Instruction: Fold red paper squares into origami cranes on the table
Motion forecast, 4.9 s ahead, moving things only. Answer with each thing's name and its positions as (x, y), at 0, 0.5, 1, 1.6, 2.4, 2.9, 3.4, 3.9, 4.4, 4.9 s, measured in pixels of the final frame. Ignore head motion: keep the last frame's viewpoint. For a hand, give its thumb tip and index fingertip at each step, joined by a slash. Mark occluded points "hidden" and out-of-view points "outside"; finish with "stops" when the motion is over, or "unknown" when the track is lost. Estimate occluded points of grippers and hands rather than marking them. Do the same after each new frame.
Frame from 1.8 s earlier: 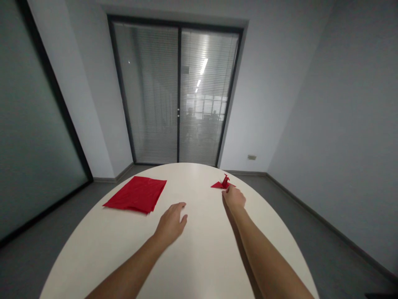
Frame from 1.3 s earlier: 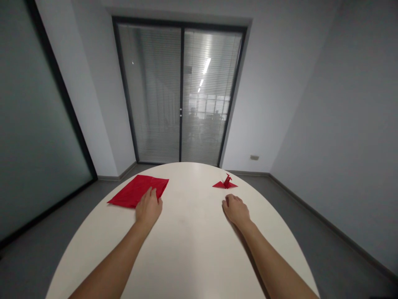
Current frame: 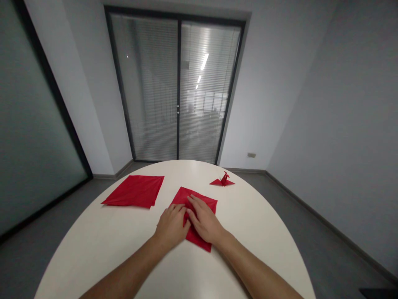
red paper square: (193, 216) (191, 228) (189, 224) (191, 217) (192, 210) (190, 205) (192, 205) (190, 204) (191, 200) (191, 201)
left hand: (186, 216)/(188, 211) (185, 216)/(187, 203) (183, 213)/(185, 201) (185, 216)/(187, 204) (185, 217)/(190, 210) (186, 222)/(190, 212) (181, 231)/(188, 211) (176, 229)/(181, 207) (177, 205)/(178, 203) (174, 201)/(169, 185)
right hand: (189, 209)/(188, 197) (189, 225)/(187, 204) (184, 221)/(186, 203) (187, 226)/(190, 202) (195, 235)/(195, 203) (199, 236)/(196, 203) (210, 225)/(200, 205) (210, 210)/(204, 210) (211, 199)/(211, 205) (210, 202)/(210, 190)

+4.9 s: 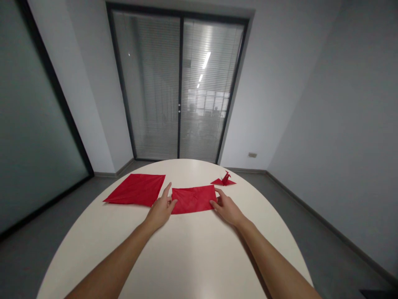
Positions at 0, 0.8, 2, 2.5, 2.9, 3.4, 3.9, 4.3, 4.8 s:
left hand: (176, 199)/(171, 183) (193, 227)/(195, 208) (192, 218)/(188, 202) (190, 215)/(185, 200) (187, 214)/(191, 205) (190, 215)/(194, 206) (188, 215)/(192, 209) (189, 214)/(190, 211) (188, 212)/(190, 211)
right hand: (212, 201)/(211, 189) (203, 205)/(200, 192) (195, 217)/(202, 196) (197, 219)/(199, 198) (199, 219)/(199, 199) (200, 219)/(197, 204) (200, 219)/(195, 207) (200, 212)/(194, 209) (200, 210)/(196, 211)

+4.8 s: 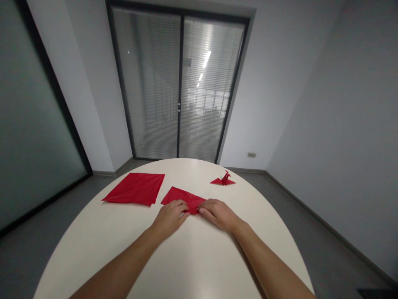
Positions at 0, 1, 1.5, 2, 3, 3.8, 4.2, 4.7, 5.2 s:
red paper square: (186, 199) (188, 200) (184, 198) (187, 203) (193, 210) (189, 210) (191, 210) (192, 207) (197, 221)
left hand: (188, 212)/(190, 211) (185, 211)/(193, 201) (189, 211)/(195, 208) (191, 215)/(196, 214) (187, 218)/(196, 211) (192, 222)/(194, 209) (185, 222)/(195, 211) (186, 208)/(189, 207) (186, 201)/(189, 204)
right hand: (200, 210)/(196, 212) (205, 205)/(198, 193) (195, 217)/(189, 206) (196, 218)/(192, 204) (200, 211)/(195, 202) (197, 217)/(192, 213) (196, 223)/(192, 213) (202, 204)/(199, 204) (204, 201)/(200, 202)

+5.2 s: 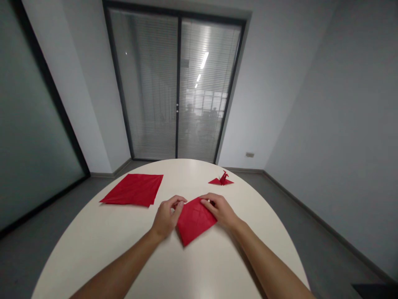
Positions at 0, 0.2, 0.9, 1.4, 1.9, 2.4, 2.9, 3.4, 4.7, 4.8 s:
red paper square: (194, 220) (194, 231) (197, 233) (195, 220) (189, 203) (189, 205) (187, 201) (187, 199) (188, 208) (189, 209)
left hand: (183, 201)/(187, 204) (187, 206)/(192, 204) (190, 226)/(202, 224) (184, 216)/(192, 214) (179, 215)/(188, 210) (183, 216)/(186, 212) (184, 212)/(184, 214) (181, 210)/(184, 209) stops
right hand: (201, 201)/(197, 201) (198, 210)/(193, 208) (202, 209)/(197, 193) (200, 212)/(193, 208) (193, 227)/(189, 209) (196, 227)/(189, 214) (196, 211)/(192, 205) (199, 204)/(197, 190) (192, 219)/(187, 216) (192, 218)/(186, 215)

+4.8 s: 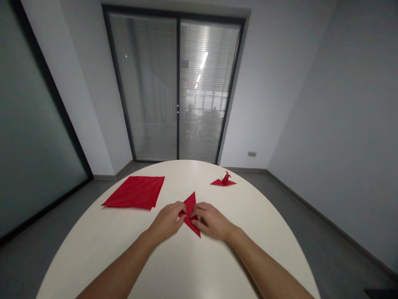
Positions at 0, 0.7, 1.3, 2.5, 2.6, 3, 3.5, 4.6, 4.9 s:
right hand: (193, 222)/(188, 219) (195, 226)/(193, 208) (197, 218)/(192, 206) (197, 216)/(190, 215) (196, 215)/(189, 214) (197, 215)/(189, 207) (196, 214)/(192, 208) (205, 212)/(194, 206) (206, 210)/(195, 207)

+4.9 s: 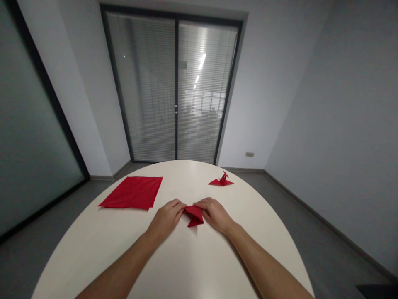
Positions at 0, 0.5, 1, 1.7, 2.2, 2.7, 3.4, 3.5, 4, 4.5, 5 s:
red paper square: (194, 214) (193, 211) (189, 202) (190, 207) (190, 209) (190, 213) (186, 214) (187, 214) (187, 214) (192, 217) (188, 212)
left hand: (182, 210)/(188, 208) (180, 205)/(186, 201) (182, 203)/(185, 197) (190, 208)/(189, 203) (184, 209)/(180, 193) (178, 209)/(183, 202) (173, 204)/(176, 195) (178, 204)/(180, 197) (180, 214)/(186, 203) (186, 223)/(196, 214) (183, 217)/(187, 206)
right hand: (202, 209)/(191, 206) (201, 208)/(198, 201) (192, 208)/(195, 192) (194, 209)/(194, 192) (199, 208)/(192, 198) (204, 206)/(196, 201) (200, 215)/(196, 211) (198, 217)/(195, 212) (191, 226)/(190, 212) (197, 216)/(189, 208) (194, 219)/(185, 208)

